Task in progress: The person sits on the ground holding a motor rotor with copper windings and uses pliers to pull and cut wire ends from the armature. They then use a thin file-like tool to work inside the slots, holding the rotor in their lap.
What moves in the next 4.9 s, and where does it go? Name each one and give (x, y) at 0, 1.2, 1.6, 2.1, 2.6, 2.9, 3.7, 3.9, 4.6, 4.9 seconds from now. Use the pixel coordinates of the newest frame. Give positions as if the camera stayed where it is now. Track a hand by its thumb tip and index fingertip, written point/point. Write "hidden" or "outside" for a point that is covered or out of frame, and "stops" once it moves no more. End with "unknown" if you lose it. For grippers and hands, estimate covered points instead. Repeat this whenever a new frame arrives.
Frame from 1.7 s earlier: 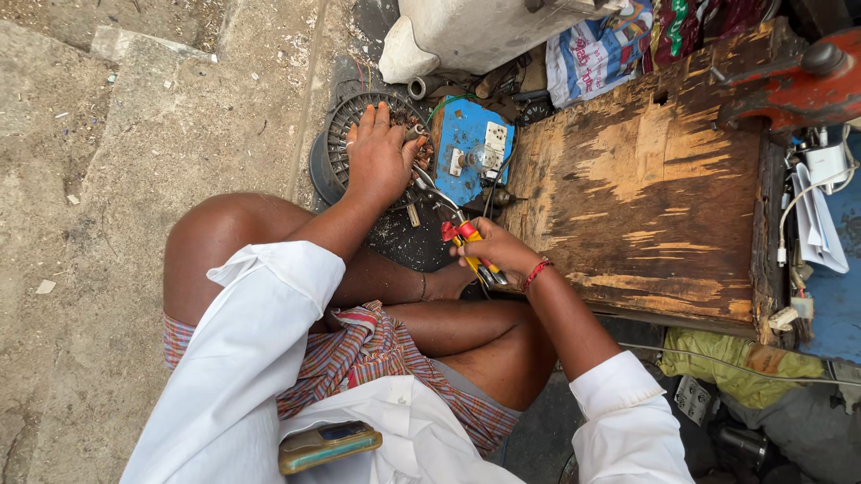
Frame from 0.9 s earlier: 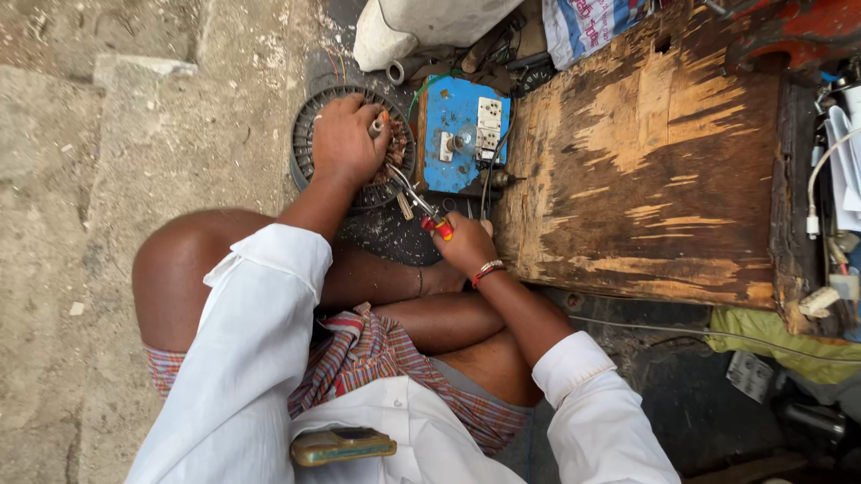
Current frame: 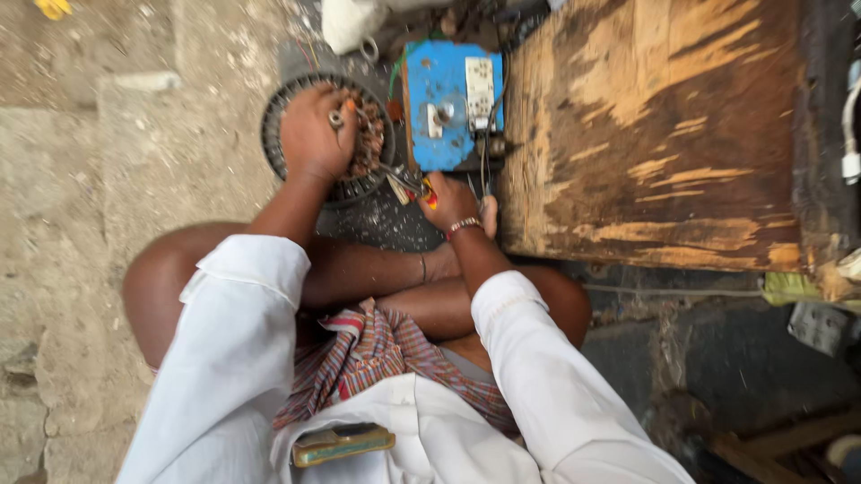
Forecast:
pliers with red and yellow handles: (420, 190) (444, 191) (446, 190) (437, 182) (436, 186) (431, 183) (433, 175) (434, 171) (449, 181) (450, 180)
left hand: (350, 103)/(344, 92) (372, 103)/(361, 93) (368, 102)/(354, 88) (368, 101)/(353, 88) (363, 102)/(354, 91) (360, 102)/(351, 92) (367, 98)/(351, 93) stops
right hand: (416, 192)/(425, 179) (440, 211)/(447, 205) (437, 207)/(454, 210) (452, 196)/(457, 189) (440, 197)/(444, 185) (439, 199)/(443, 181) (445, 188)/(454, 181) (444, 183)/(454, 174) (463, 215)/(455, 193) (463, 168)/(460, 195)

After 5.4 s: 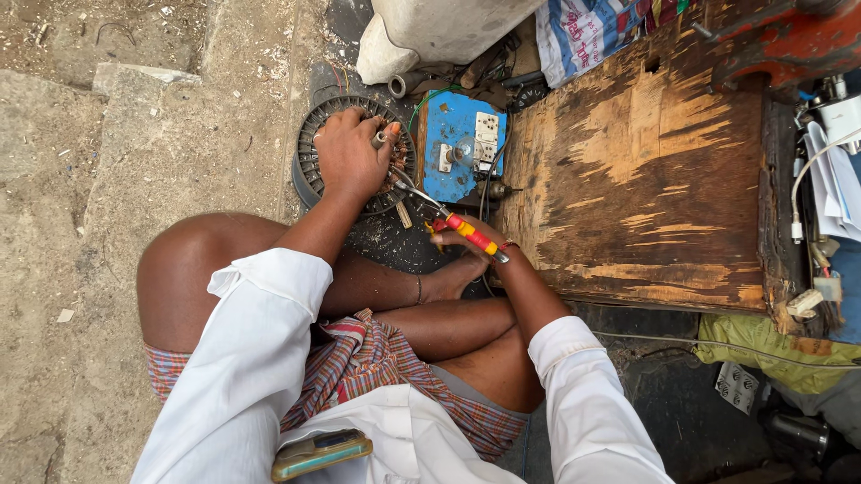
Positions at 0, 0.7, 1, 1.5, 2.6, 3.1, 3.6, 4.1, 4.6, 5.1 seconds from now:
pliers with red and yellow handles: (448, 219) (455, 217) (455, 214) (455, 202) (446, 211) (427, 227) (411, 224) (425, 208) (466, 230) (448, 218)
left hand: (395, 127)/(378, 122) (400, 126)/(382, 121) (399, 126)/(382, 120) (393, 130)/(379, 122) (390, 127)/(379, 124) (378, 133)/(369, 128) (365, 129)/(359, 127) (369, 122)/(364, 125) (405, 146)/(385, 122) (399, 126)/(382, 120)
right hand: (433, 241)/(432, 236) (482, 234)/(472, 235) (464, 244)/(464, 232) (480, 227)/(485, 220) (451, 228)/(470, 221) (432, 239)/(444, 234) (410, 226)/(419, 223) (414, 219)/(425, 221) (461, 257)/(474, 250) (453, 247)/(469, 238)

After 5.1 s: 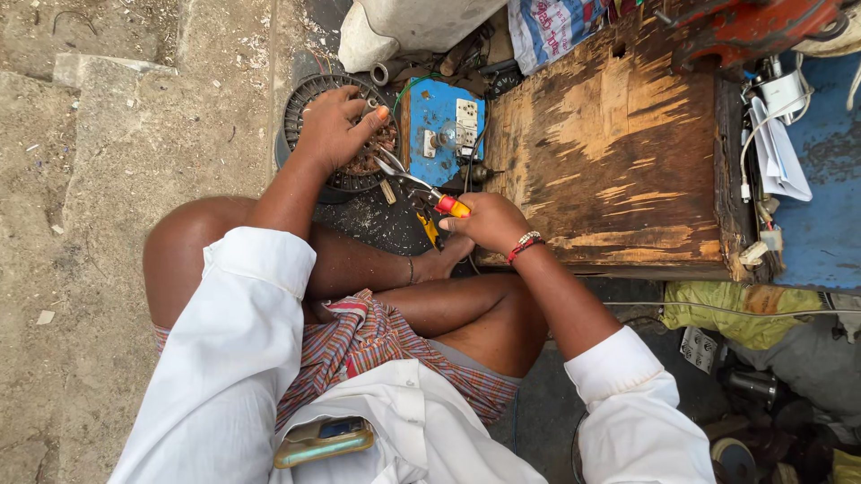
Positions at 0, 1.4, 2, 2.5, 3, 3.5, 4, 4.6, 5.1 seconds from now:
pliers with red and yellow handles: (436, 199) (433, 194) (423, 197) (397, 210) (422, 195) (425, 182) (428, 185) (418, 194) (419, 191)
left hand: (388, 111)/(369, 106) (404, 144)/(387, 125) (385, 117)/(364, 110) (382, 110)/(362, 104) (387, 111)/(366, 105) (382, 104)/(370, 98) (378, 105)/(369, 105) stops
right hand: (442, 227)/(456, 218) (446, 222)/(461, 211) (419, 219)/(433, 218) (390, 220)/(390, 220) (420, 209)/(442, 213) (425, 202)/(449, 199) (425, 197)/(437, 202) (417, 207)/(432, 212) (428, 216)/(432, 201)

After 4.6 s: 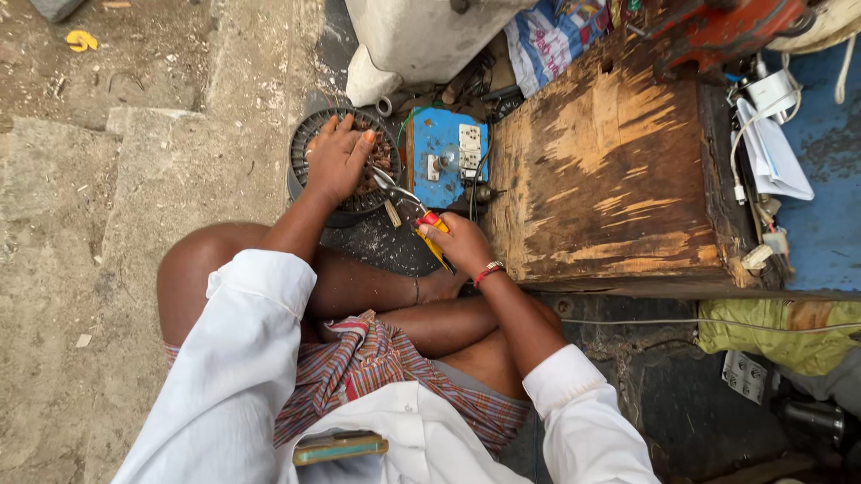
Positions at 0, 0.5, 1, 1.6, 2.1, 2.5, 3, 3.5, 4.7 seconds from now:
pliers with red and yellow handles: (424, 216) (423, 213) (430, 207) (425, 208) (426, 211) (429, 214) (424, 219) (412, 217) (433, 185)
left hand: (374, 131)/(371, 132) (378, 134)/(370, 137) (379, 136)/(370, 141) (372, 143)/(364, 149) (371, 141)/(362, 150) (370, 141)/(363, 148) (375, 143)/(364, 150) (373, 143)/(359, 142) (382, 201)/(365, 139)
right hand: (423, 229)/(439, 234) (432, 237)/(437, 222) (437, 230)/(442, 208) (431, 231)/(435, 214) (430, 230)/(441, 214) (429, 231)/(439, 242) (422, 238)/(446, 237) (410, 234)/(430, 232) (443, 209)/(470, 199)

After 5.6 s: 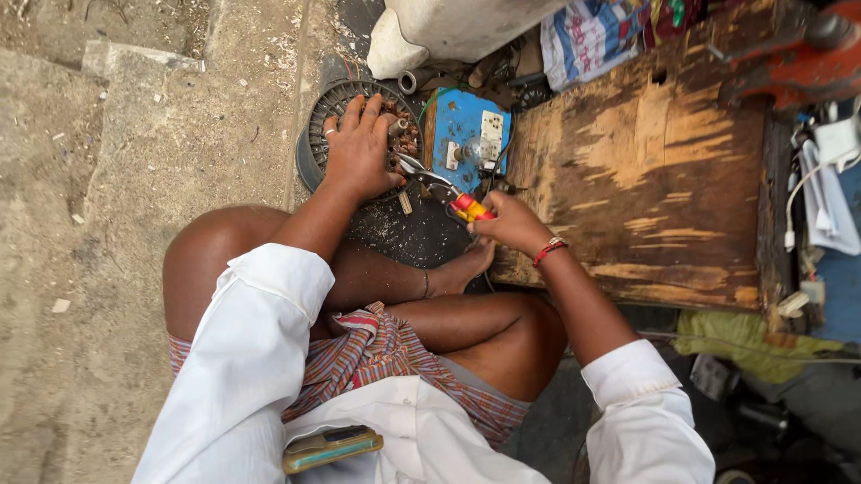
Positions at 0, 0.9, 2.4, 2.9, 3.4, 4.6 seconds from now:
pliers with red and yellow handles: (455, 199) (436, 225) (451, 187) (456, 167) (446, 225) (456, 189)
left hand: (399, 186)/(392, 118) (391, 195)/(389, 130) stops
right hand: (472, 228)/(485, 216) (444, 256)/(445, 248) (465, 214)/(507, 200) (478, 187)/(509, 164) (452, 258)/(449, 243) (469, 219)/(501, 210)

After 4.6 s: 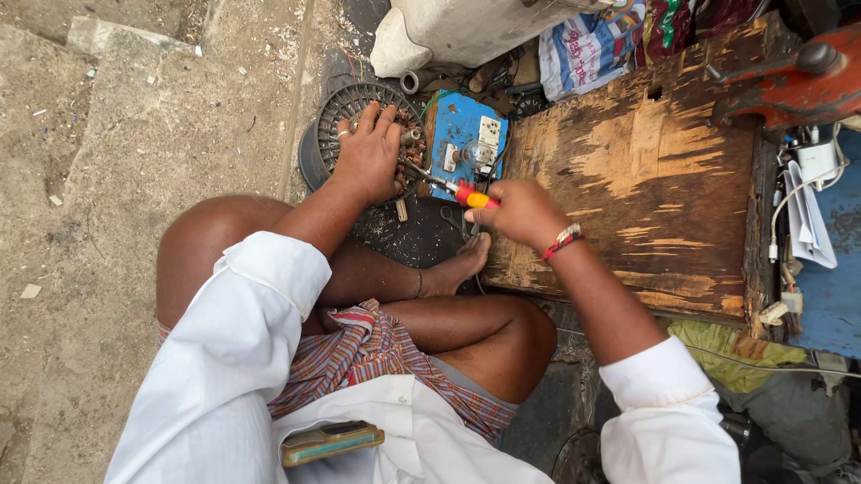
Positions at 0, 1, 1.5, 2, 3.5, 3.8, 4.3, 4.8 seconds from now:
pliers with red and yellow handles: (456, 190) (444, 215) (457, 196) (448, 154) (445, 220) (452, 209) (447, 211) (456, 185)
right hand: (468, 220)/(499, 213) (454, 250)/(456, 245) (475, 224)/(503, 219) (468, 168)/(493, 143) (443, 245)/(465, 246) (456, 233)/(470, 237) (452, 237)/(477, 238) (469, 209)/(493, 200)

